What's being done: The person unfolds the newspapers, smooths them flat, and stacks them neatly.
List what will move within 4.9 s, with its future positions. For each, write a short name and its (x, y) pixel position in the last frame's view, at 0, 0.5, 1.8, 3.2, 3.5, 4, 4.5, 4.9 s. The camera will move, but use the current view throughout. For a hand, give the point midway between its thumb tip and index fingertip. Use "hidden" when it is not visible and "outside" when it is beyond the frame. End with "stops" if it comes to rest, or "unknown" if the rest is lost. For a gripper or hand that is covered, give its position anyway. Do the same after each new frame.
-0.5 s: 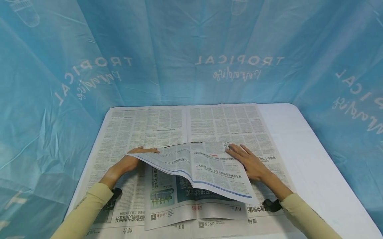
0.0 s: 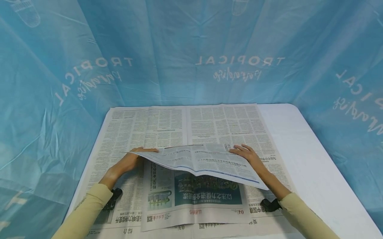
newspaper with colorful illustrations: (195, 167) (195, 161) (193, 155) stops
right hand: (232, 156) (238, 148) (238, 151) (237, 150) (236, 150) (236, 150) (238, 156) (239, 167)

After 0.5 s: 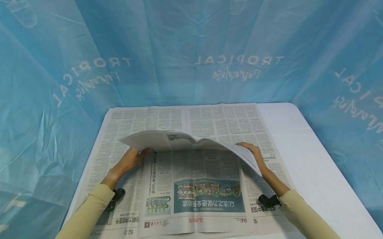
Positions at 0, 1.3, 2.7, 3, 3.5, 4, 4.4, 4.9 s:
left hand: (152, 146) (150, 153) stops
right hand: (237, 148) (238, 150) (236, 149) (236, 149) (236, 150) (238, 156) (239, 167) (240, 171)

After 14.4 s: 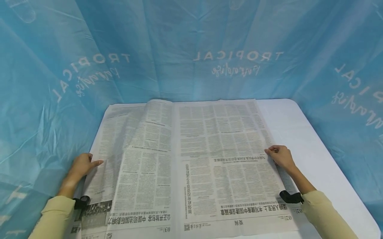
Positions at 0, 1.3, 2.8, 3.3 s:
left hand: (96, 163) (83, 161) (81, 163) (79, 162)

